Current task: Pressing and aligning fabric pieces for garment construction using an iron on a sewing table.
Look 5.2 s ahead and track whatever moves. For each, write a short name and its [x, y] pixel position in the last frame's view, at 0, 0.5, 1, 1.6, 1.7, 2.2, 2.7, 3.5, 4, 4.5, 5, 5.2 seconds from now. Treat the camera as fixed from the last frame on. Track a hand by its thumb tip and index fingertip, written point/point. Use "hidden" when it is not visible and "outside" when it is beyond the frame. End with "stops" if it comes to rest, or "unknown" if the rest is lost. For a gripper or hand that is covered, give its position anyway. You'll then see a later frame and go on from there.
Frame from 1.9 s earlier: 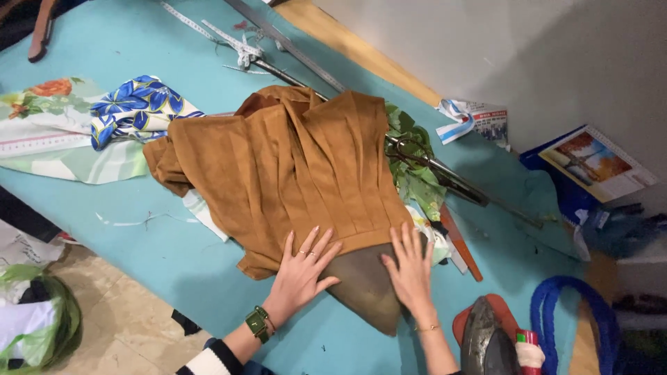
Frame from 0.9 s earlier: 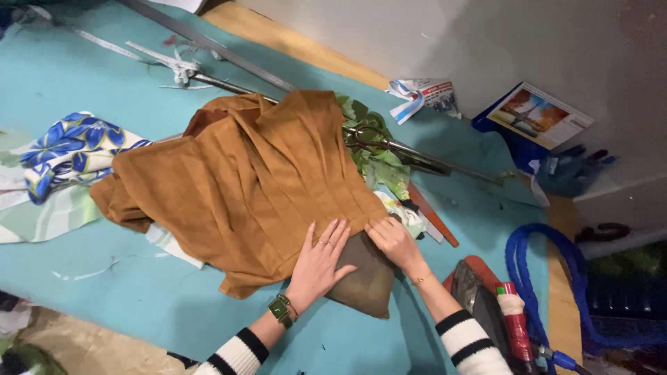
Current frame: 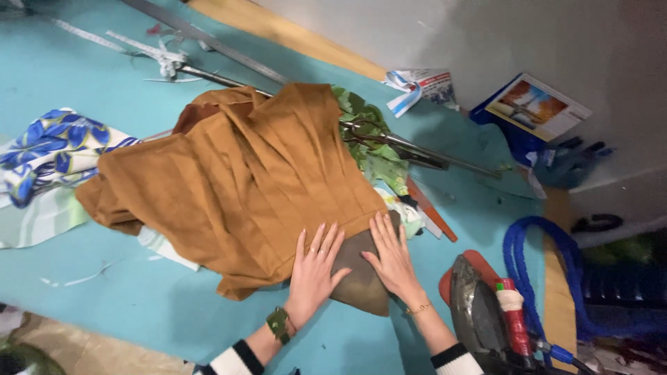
blue floral cloth: [57, 151] [57, 151] [65, 157] [60, 223] [199, 272] [342, 366] [392, 362] [390, 304] stops
left hand: [352, 271]/[345, 232] [190, 276]/[198, 275] [8, 168]/outside [163, 320]/[185, 302] outside [366, 370]/[361, 354] [321, 346]/[324, 348] [334, 278]/[329, 257] [374, 275]/[363, 229] [373, 272]/[360, 232] [373, 267]/[362, 230] [372, 265]/[361, 232]
right hand: [362, 252]/[370, 218] [372, 255]/[380, 227] [381, 263]/[390, 238] [276, 309]/[310, 242] [265, 348]/[275, 293] [373, 359]/[367, 354] [437, 331]/[437, 328] [394, 239]/[387, 223] [376, 238]/[378, 212] [370, 224]/[366, 223] [371, 218]/[368, 214] [371, 222]/[365, 221]

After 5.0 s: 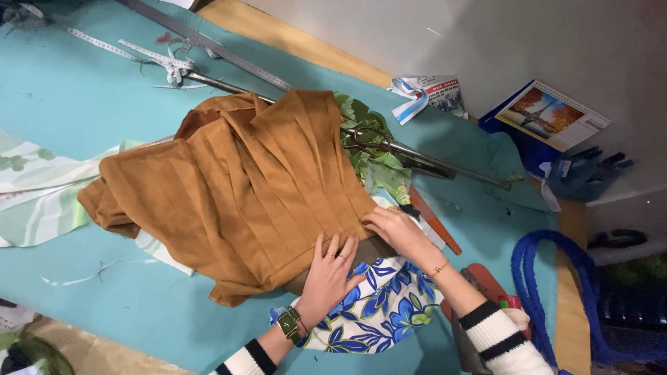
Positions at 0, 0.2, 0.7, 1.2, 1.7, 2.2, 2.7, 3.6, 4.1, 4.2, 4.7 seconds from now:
blue floral cloth: [370, 310] [370, 310] [370, 310] [370, 310] [370, 310] [370, 310] [370, 310] [370, 310] [370, 310] [370, 310] [359, 336]
left hand: [368, 276]/[358, 237] [367, 273]/[357, 239] [367, 274]/[359, 238] [368, 274]/[359, 239] [367, 274]/[359, 239] [367, 274]/[359, 238] [367, 274]/[358, 238] [367, 274]/[358, 238] [364, 302]/[361, 271] [358, 310]/[361, 286] [333, 297]/[327, 307]
right hand: [367, 225]/[364, 221] [368, 229]/[362, 228] [367, 222]/[367, 221] [361, 216]/[357, 216] [354, 226]/[359, 230] [357, 224]/[363, 227] [353, 223]/[363, 223] [354, 226]/[370, 222] [369, 247]/[370, 219] [370, 260]/[373, 230] [398, 306]/[403, 305]

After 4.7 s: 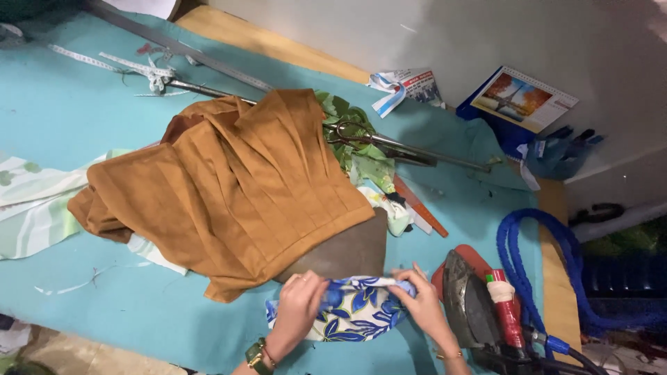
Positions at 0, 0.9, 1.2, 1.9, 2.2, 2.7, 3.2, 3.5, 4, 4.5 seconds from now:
brown pleated top: [227, 191] [234, 189] [238, 188] stops
blue floral cloth: [349, 307] [347, 318] [347, 318] [347, 318] [347, 318] [355, 319] [347, 316] [347, 316] [347, 316] [353, 320]
left hand: [326, 281]/[321, 291] [329, 199]/[320, 201] [341, 209]/[337, 192] [368, 253]/[362, 216] [352, 301]/[342, 262] [344, 321]/[337, 319] [355, 285]/[346, 244] [354, 277]/[342, 240] [340, 306]/[332, 295] [354, 310]/[349, 310]
right hand: [390, 286]/[395, 285] [366, 198]/[368, 203] [380, 206]/[381, 212] [372, 249]/[379, 222] [382, 289]/[383, 263] [413, 298]/[408, 303] [349, 259]/[344, 232] [366, 243]/[368, 218] [395, 289]/[392, 268] [365, 312]/[366, 288]

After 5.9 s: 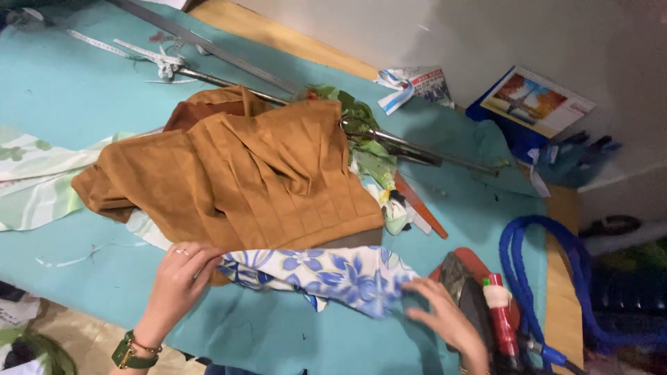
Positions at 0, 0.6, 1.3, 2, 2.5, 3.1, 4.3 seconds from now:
blue floral cloth: [323, 274] [310, 279] [346, 255] [338, 245] stops
steam iron with red handle: [479, 307] [479, 307] [479, 307] [477, 308] [423, 277] [361, 233] [363, 235]
left hand: [219, 258]/[220, 252] [207, 263]/[209, 259] [230, 270]/[222, 276] [340, 277]/[329, 237] [315, 283]/[306, 247] [295, 273]/[285, 251] [273, 262]/[273, 261]
right hand: [407, 305]/[401, 286] [396, 268]/[395, 273] [423, 198]/[426, 201] [479, 294]/[514, 274] [423, 266]/[431, 250] [347, 253]/[367, 234] [348, 260]/[367, 234]

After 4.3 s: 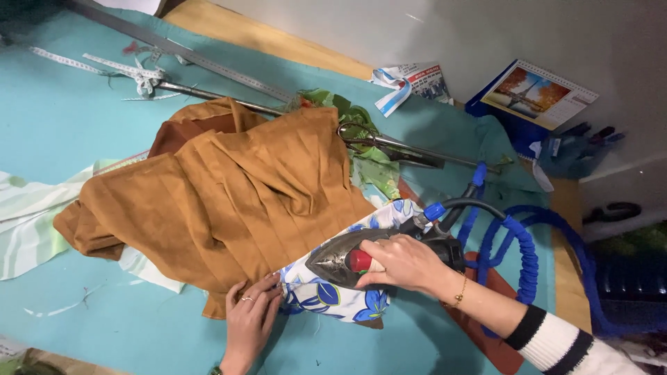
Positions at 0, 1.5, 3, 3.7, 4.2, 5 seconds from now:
brown pleated top: [226, 201] [226, 201] [226, 201] [226, 201] [226, 201] [213, 236]
steam iron with red handle: [373, 259] outside [478, 322] stops
left hand: [279, 293]/[279, 292] [288, 280]/[280, 269] [365, 279]/[353, 240] [361, 286]/[350, 245] [254, 315]/[247, 291] [225, 319]/[216, 325]
right hand: [358, 286]/[376, 255] [546, 353]/[562, 340] [365, 263]/[377, 228] [349, 276]/[356, 236] [370, 264]/[380, 231] [313, 285]/[304, 278]

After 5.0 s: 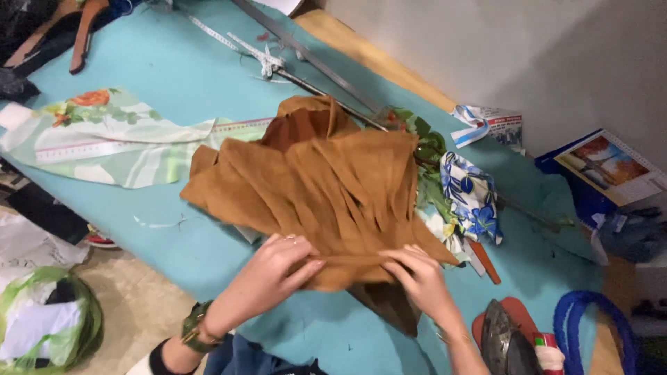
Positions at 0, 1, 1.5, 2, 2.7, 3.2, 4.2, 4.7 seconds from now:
brown pleated top: [318, 198] [321, 208] [321, 203] [410, 64] [389, 176] [388, 180] [395, 177] [394, 183]
left hand: [320, 264]/[308, 268] [307, 261]/[302, 251] [292, 238]/[283, 223] unknown
right hand: [387, 266]/[379, 258] [403, 260]/[397, 257] [420, 273]/[421, 269] [605, 71]/[608, 69] [459, 276]/[460, 268] [445, 275]/[447, 260] [454, 276]/[459, 263] [394, 266]/[403, 239]

